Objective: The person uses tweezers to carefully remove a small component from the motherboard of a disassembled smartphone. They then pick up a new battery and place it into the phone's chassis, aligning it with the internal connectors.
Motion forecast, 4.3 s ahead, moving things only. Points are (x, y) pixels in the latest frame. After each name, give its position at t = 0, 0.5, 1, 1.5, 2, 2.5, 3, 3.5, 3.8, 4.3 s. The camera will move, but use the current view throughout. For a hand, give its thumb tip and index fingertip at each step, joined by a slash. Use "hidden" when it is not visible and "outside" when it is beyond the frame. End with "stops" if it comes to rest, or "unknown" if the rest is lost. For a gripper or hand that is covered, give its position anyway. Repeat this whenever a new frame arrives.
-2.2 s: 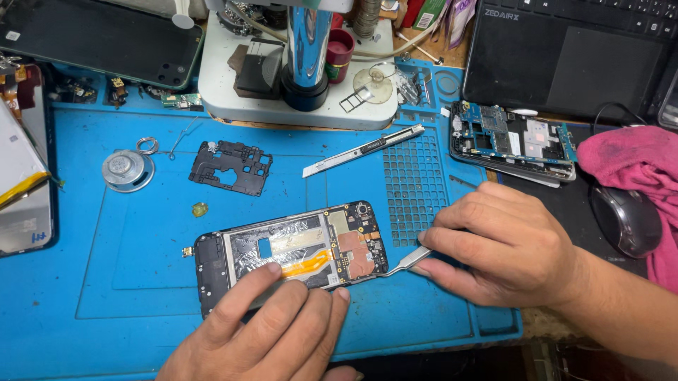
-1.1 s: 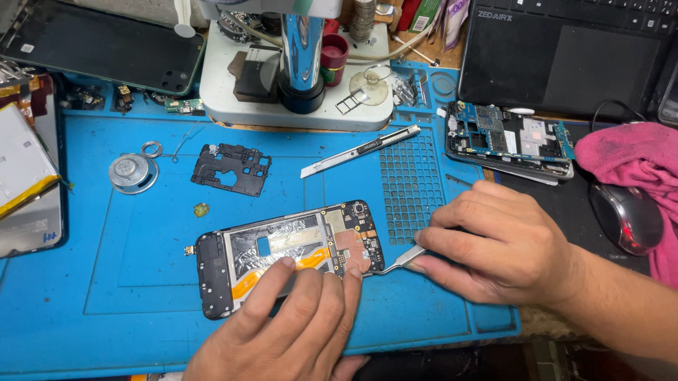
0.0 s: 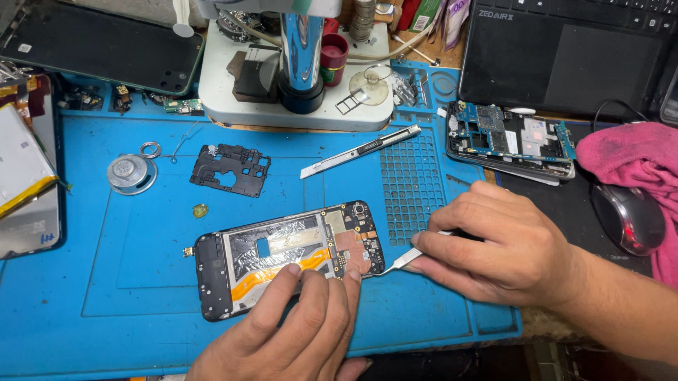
left hand: (366, 360)/(345, 274) (371, 364)/(338, 281) (366, 372)/(341, 275) (361, 370)/(343, 270) (366, 369)/(351, 277) (363, 365)/(349, 283) (366, 361)/(329, 293) (363, 365)/(339, 291) stops

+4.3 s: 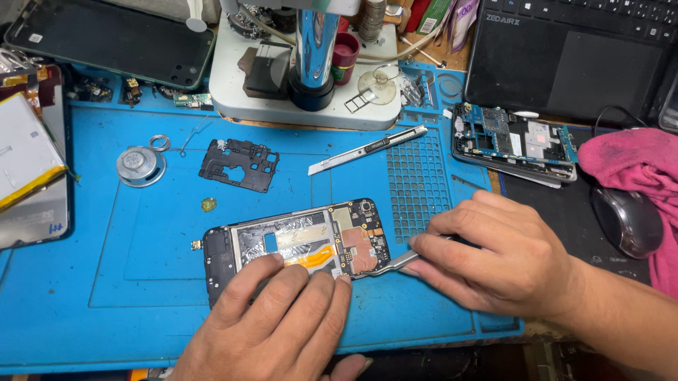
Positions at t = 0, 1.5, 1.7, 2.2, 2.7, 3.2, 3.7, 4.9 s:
curved metal tweezers: (406, 257) (408, 258) (410, 259) (425, 250) (423, 249) (424, 252) (403, 240) (398, 261)
left hand: (362, 361)/(341, 284) (366, 352)/(336, 275) (370, 353)/(335, 275) (374, 358)/(335, 276) stops
right hand: (408, 268)/(416, 243) (408, 268)/(418, 244) (413, 270)/(418, 246) (428, 267)/(397, 253) (427, 267)/(397, 253) (434, 280)/(402, 254) (423, 263)/(404, 234) (422, 295)/(396, 266)

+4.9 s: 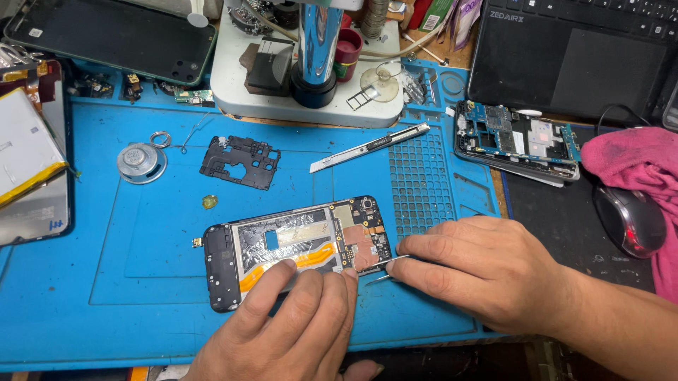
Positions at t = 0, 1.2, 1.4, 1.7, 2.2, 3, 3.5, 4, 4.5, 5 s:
left hand: (374, 360)/(339, 273) (374, 359)/(340, 273) (374, 359)/(340, 272) (374, 362)/(344, 275) (374, 361)/(352, 267) (368, 348)/(352, 262) (372, 351)/(353, 261) (376, 356)/(356, 258) (372, 356)/(355, 259) (369, 356)/(356, 259)
right hand: (423, 293)/(397, 264) (424, 292)/(395, 266) (428, 294)/(396, 267) (408, 279)/(410, 258) (406, 282)/(412, 263) (412, 282)/(414, 264) stops

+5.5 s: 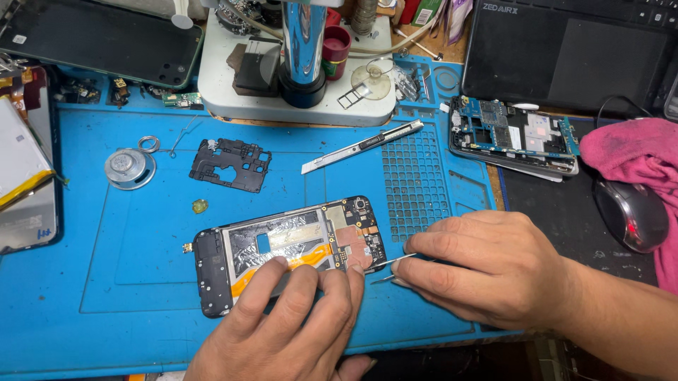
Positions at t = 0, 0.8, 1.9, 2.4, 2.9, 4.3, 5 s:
curved metal tweezers: (399, 259) (400, 260) (418, 332) (417, 321) (416, 326) (407, 328) (417, 320)
left hand: (368, 356)/(351, 258) (373, 364)/(352, 260) (370, 364)/(344, 270) (367, 365)/(342, 270) (365, 365)/(344, 262) stops
right hand: (407, 286)/(404, 267) (405, 282)/(405, 264) (402, 298)/(373, 272) (376, 286)/(373, 270) (379, 286)/(370, 268) (372, 286)/(365, 268) (371, 287)/(375, 272)

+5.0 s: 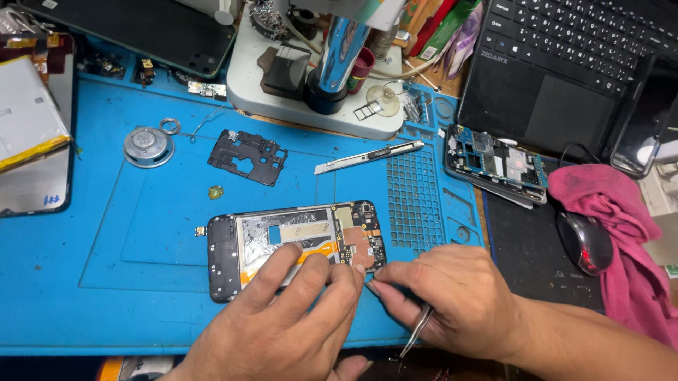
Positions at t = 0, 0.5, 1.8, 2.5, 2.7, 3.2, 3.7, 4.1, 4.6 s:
curved metal tweezers: (422, 320) (415, 324) (432, 269) (410, 252) (403, 279) (397, 266) (401, 263) (404, 261) (411, 256)
left hand: (365, 358)/(351, 260) (369, 360)/(349, 262) (339, 295)/(344, 202) (323, 321)/(364, 273) (328, 324)/(366, 269) (349, 344)/(361, 271) (360, 362)/(360, 273) (357, 357)/(358, 272) (361, 348)/(358, 271)
right hand: (377, 287)/(385, 272) (373, 288)/(375, 270) (419, 285)/(419, 246) (406, 267)/(411, 244) (402, 294)/(400, 263) (407, 276)/(404, 252) (404, 272)/(412, 252) (405, 272)/(413, 255) (407, 272)/(415, 245)

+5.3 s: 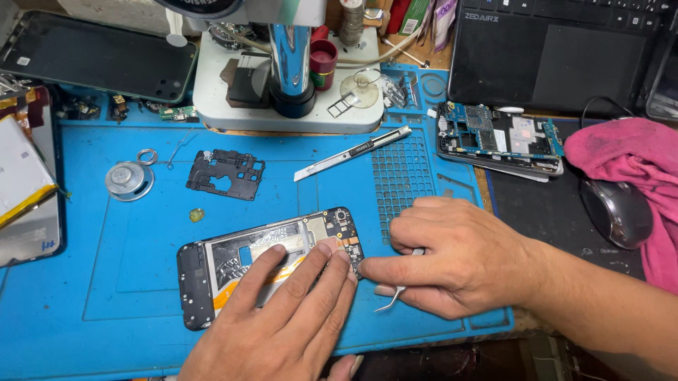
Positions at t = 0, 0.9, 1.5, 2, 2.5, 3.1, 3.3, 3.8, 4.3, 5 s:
curved metal tweezers: (402, 287) (406, 293) (418, 295) (417, 294) (420, 296) (422, 298) (420, 297) (422, 300) (423, 307) (405, 246)
left hand: (352, 353)/(344, 275) (351, 353)/(346, 273) (351, 352)/(345, 273) (351, 354)/(346, 274) (351, 354)/(345, 274) (348, 356)/(345, 276) (350, 357)/(347, 275) (351, 355)/(343, 275) (349, 357)/(344, 275) (330, 319)/(332, 262)
right hand: (386, 296)/(370, 275) (377, 302)/(369, 275) (379, 305)/(370, 274) (380, 308)/(372, 275) (380, 311)/(371, 277) (379, 310)/(370, 277) (379, 311)/(370, 276) (379, 311)/(372, 279) (381, 312)/(371, 277) (416, 253)/(403, 233)

